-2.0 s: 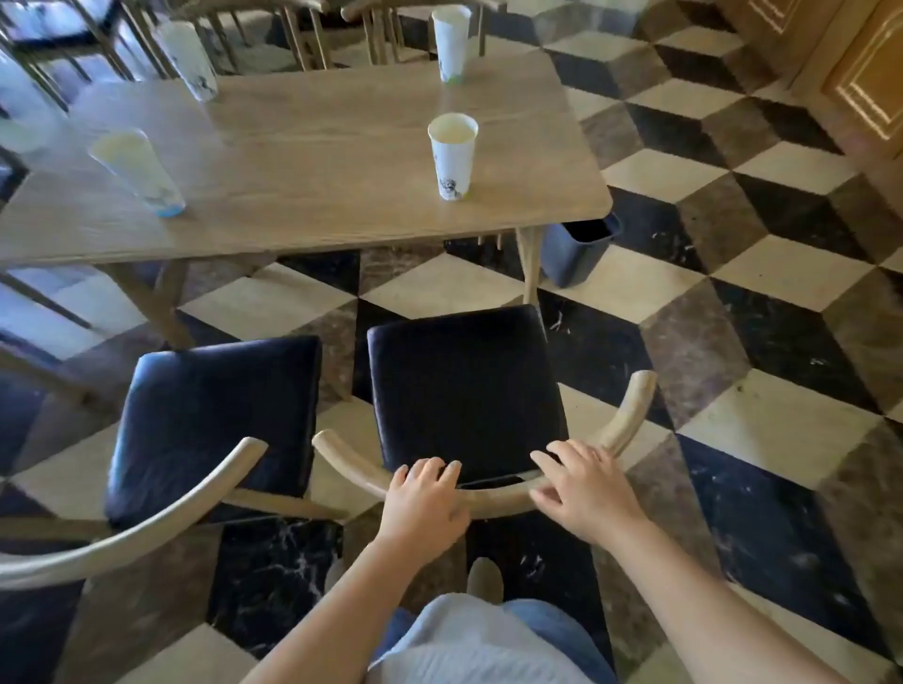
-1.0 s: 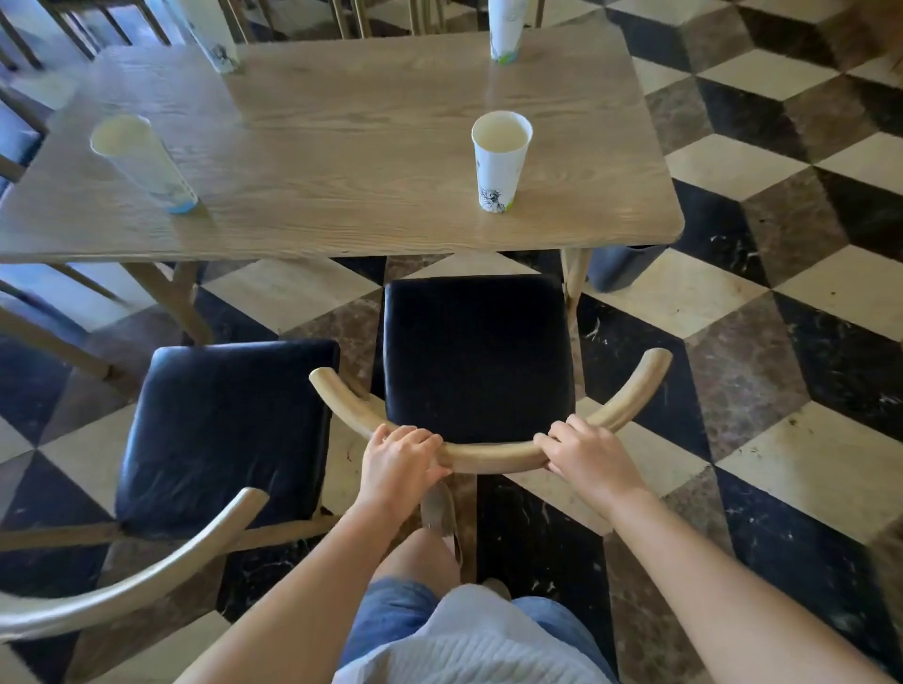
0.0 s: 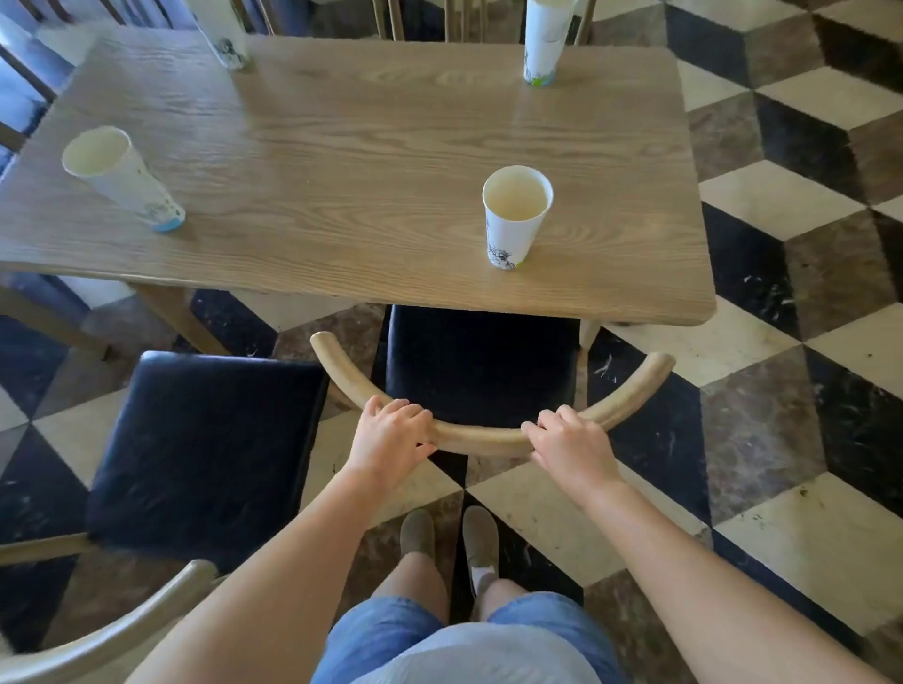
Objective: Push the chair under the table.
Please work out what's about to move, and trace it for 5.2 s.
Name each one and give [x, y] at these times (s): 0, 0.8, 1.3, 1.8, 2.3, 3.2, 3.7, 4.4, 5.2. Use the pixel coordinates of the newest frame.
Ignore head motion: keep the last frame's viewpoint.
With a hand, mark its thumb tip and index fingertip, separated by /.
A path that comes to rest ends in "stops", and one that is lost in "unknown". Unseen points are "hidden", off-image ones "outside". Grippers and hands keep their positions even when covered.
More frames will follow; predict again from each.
wooden chair with black seat: [483, 378] [472, 359] stops
wooden chair with black seat: [205, 465] [205, 465] [205, 465] [205, 465] [189, 472] [186, 460] [213, 401] [241, 351] [243, 353]
left hand: [436, 441]/[434, 415] [182, 644]/[191, 629] outside outside outside outside outside [36, 403]/[68, 384] outside
right hand: [544, 465]/[541, 446] [238, 604]/[245, 561] outside outside outside outside [66, 594]/[33, 570] [153, 436]/[134, 418] [6, 360]/[39, 353]

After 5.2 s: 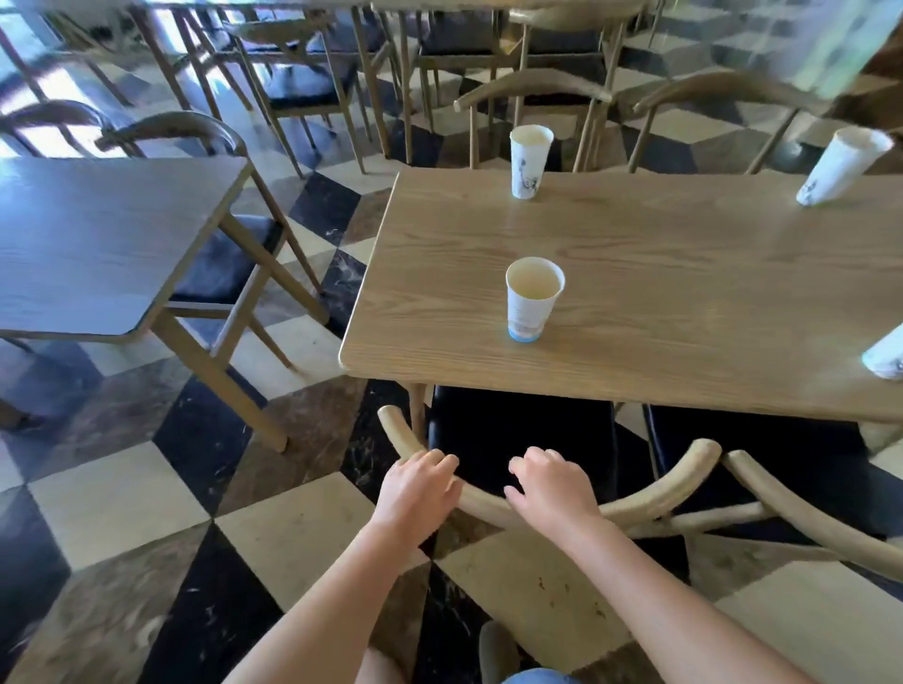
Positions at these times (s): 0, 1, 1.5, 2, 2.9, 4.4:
left hand: [457, 483]/[451, 473] [216, 312]/[219, 288] [238, 200]/[236, 184] [264, 110]/[266, 98] [386, 19]/[390, 13] [560, 25]/[576, 28]
right hand: [503, 475]/[511, 466] [244, 312]/[257, 296] [268, 202]/[279, 195] [288, 112]/[299, 107] [400, 34]/[409, 33] [549, 52]/[553, 55]

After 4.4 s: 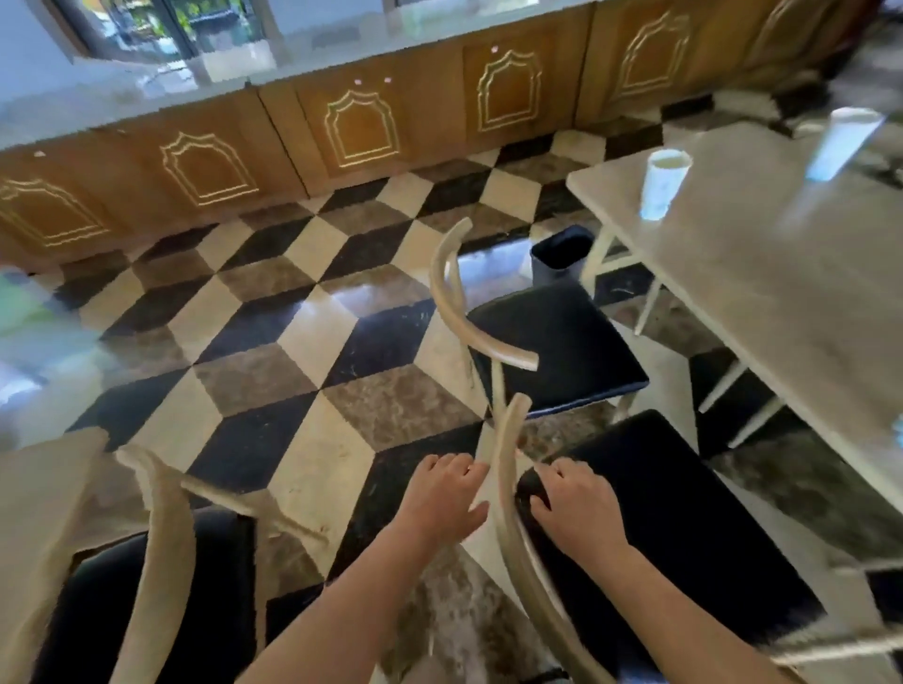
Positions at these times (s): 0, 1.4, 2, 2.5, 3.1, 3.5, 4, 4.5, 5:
wooden chair with black seat: [670, 536] [637, 531] [715, 510] [749, 512] [754, 507] stops
wooden chair with black seat: [553, 350] [553, 350] [553, 350] [553, 350] [553, 350] [553, 350] [553, 350] [553, 350] [523, 312]
left hand: [490, 492]/[489, 456] [517, 515]/[532, 506] [632, 484]/[641, 475] [676, 461]/[696, 451] [694, 458]/[728, 444] [593, 365]/[604, 358] [421, 290]/[436, 280] [432, 264]/[446, 255] [436, 270]/[452, 264]
right hand: [539, 511]/[547, 498] [529, 651]/[543, 622] [652, 617]/[669, 585] [754, 589]/[763, 557] [728, 545]/[764, 529] [623, 393]/[635, 388] [439, 306]/[455, 304] [445, 288]/[464, 280] [446, 295]/[466, 296]

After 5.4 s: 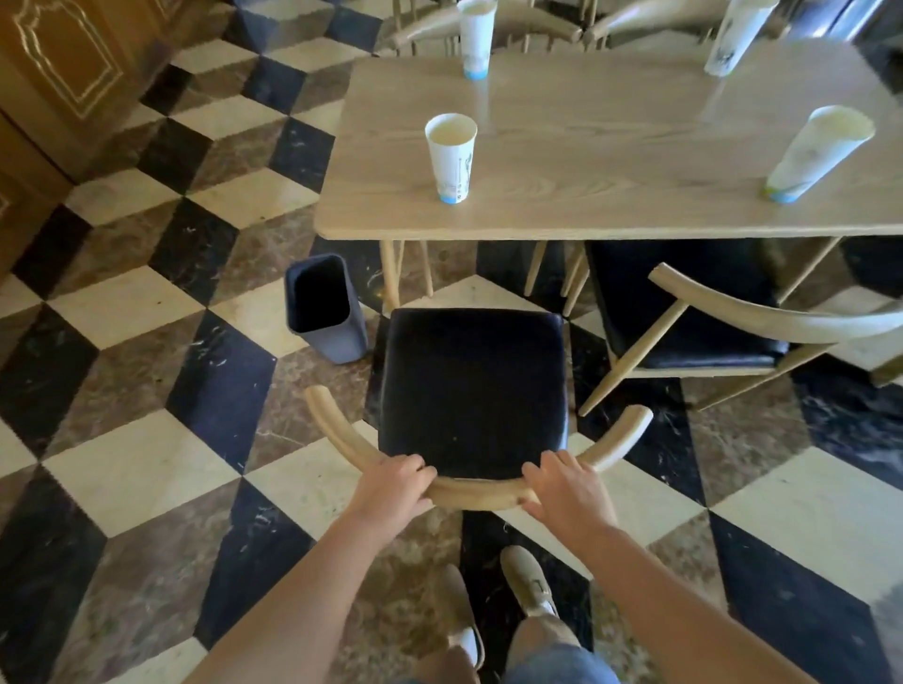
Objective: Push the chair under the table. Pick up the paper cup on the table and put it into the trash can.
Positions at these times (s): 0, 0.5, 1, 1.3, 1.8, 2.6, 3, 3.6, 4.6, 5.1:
wooden chair with black seat: [474, 395] [476, 381] [483, 338] [480, 332] [479, 328] [465, 308] stops
left hand: [436, 490]/[437, 463] [437, 454]/[443, 428] [456, 383]/[456, 358] [452, 364]/[454, 337] [449, 336]/[452, 309] [592, 294]/[583, 282] [785, 345]/[774, 318] outside outside outside
right hand: [521, 502]/[528, 475] [534, 503]/[540, 466] [554, 405]/[556, 374] [559, 359]/[555, 336] [553, 339]/[551, 313] [631, 297]/[634, 297] [832, 358]/[832, 347] outside outside outside

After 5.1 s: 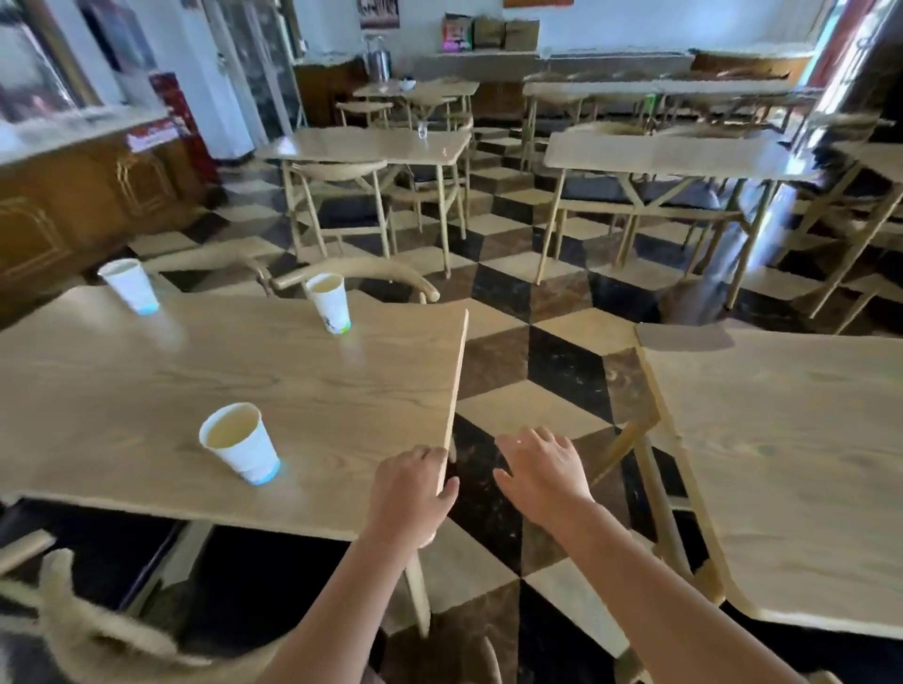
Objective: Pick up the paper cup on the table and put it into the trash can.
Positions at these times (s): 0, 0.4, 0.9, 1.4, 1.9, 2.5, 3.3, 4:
white paper cup: [243, 444] [243, 444] [243, 444] [243, 444] [235, 443] [300, 356] [432, 256] [451, 219]
white paper cup: [330, 303] [330, 303] [330, 303] [330, 303] [327, 298] [336, 300] [457, 249] [470, 221]
left hand: [459, 469]/[447, 455] [426, 373]/[414, 358] [372, 351]/[354, 351] [321, 384]/[297, 379] [295, 438]/[272, 421] [324, 369]/[321, 349] [443, 260]/[444, 252] [457, 209]/[459, 215]
right hand: [491, 461]/[495, 439] [454, 353]/[450, 343] [405, 313]/[394, 304] [377, 297]/[369, 293] [346, 298]/[323, 289] [371, 291]/[364, 283] [480, 247]/[476, 237] [492, 216]/[485, 208]

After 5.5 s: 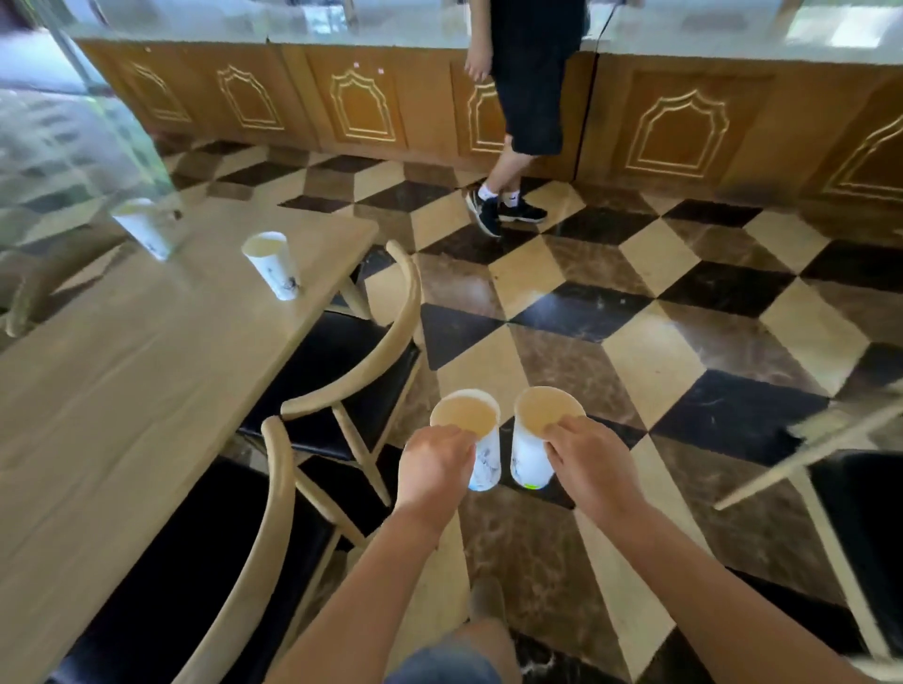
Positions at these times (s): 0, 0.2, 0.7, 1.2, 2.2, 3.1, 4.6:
white paper cup: [470, 434] [468, 355] [469, 242] [433, 183] [328, 178] [318, 265] [307, 168]
white paper cup: [542, 434] [527, 355] [509, 246] [459, 186] [358, 177] [340, 264] [318, 167]
left hand: [459, 456]/[463, 462] [465, 380]/[467, 374] [469, 262]/[475, 250] [440, 197]/[441, 189] [334, 175]/[332, 175] [317, 264]/[317, 266] [270, 194]/[259, 198]
right hand: [571, 486]/[557, 459] [547, 385]/[539, 367] [530, 251]/[524, 243] [484, 189]/[481, 178] [379, 170]/[372, 160] [353, 254]/[347, 250] [247, 180]/[229, 177]

